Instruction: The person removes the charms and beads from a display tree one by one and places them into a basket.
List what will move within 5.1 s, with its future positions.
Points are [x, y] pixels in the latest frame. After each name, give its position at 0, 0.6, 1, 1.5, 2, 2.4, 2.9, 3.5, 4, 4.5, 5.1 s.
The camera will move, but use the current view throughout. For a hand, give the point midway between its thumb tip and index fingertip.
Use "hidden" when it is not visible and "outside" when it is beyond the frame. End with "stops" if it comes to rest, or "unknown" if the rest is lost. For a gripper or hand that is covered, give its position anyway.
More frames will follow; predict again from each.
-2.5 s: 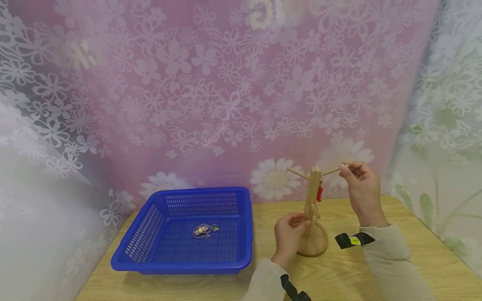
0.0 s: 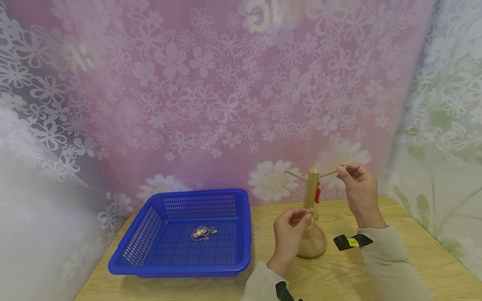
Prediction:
pale pink bead bracelet: [313, 216] [315, 216] [315, 218] [302, 216] [272, 214] [252, 214] [235, 213] [226, 215] [219, 215] [213, 216] [208, 214]
left hand: [314, 212] [316, 212] [317, 213] [304, 210] [277, 207] [257, 206] [240, 206] [230, 208] [224, 209] [218, 209] [213, 207]
right hand: [343, 167] [343, 167] [343, 167] [343, 168] [345, 170] [346, 173] [345, 176] [343, 178] [336, 183] [324, 182] [318, 181]

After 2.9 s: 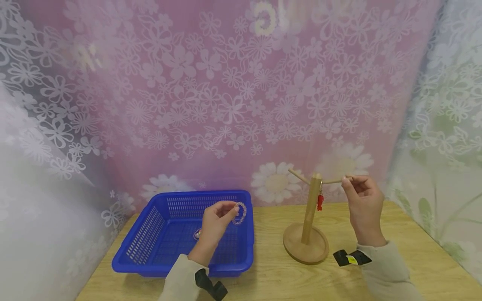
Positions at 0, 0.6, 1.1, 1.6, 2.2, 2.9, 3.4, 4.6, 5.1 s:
pale pink bead bracelet: [239, 213] [229, 215] [223, 215] [216, 216] [211, 214] [204, 215] [203, 217] [200, 220] [202, 232]
wooden display tree: [310, 217] [308, 219] [309, 219] [309, 219] [308, 218] [309, 219] [302, 214] [305, 208] [305, 208]
left hand: [243, 206] [234, 208] [227, 209] [221, 209] [216, 207] [209, 205] [207, 208] [205, 210] [204, 210]
right hand: [348, 178] [347, 180] [338, 185] [327, 183] [321, 182] [323, 187] [326, 190] [332, 191] [331, 191]

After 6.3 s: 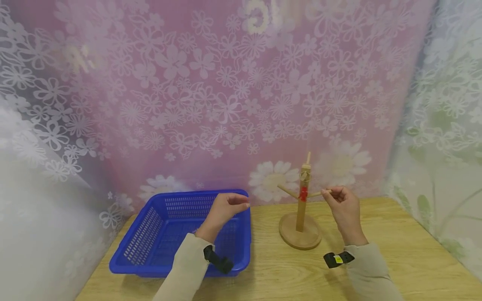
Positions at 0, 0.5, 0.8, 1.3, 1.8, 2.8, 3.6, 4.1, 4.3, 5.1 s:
left hand: [254, 201] [281, 199] [291, 199] [301, 197] [306, 196] [307, 197] [306, 199] [304, 198] [304, 197] [300, 195]

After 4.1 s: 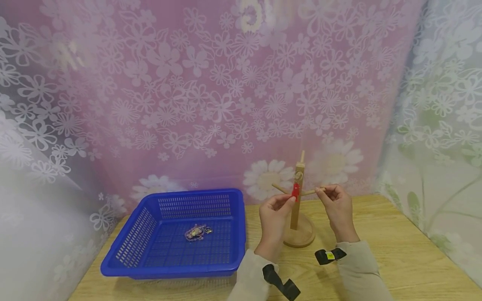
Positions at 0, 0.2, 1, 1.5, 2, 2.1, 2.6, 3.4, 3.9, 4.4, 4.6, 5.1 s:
red charm keychain: [296, 190] [295, 189] [292, 187] [284, 188] [267, 190] [263, 190] [246, 195] [218, 199] [206, 203] [197, 209] [194, 211] [193, 214]
left hand: [298, 196] [298, 195] [294, 193] [286, 192] [270, 195] [266, 195] [249, 200] [220, 204] [207, 205] [198, 206] [195, 207] [194, 209]

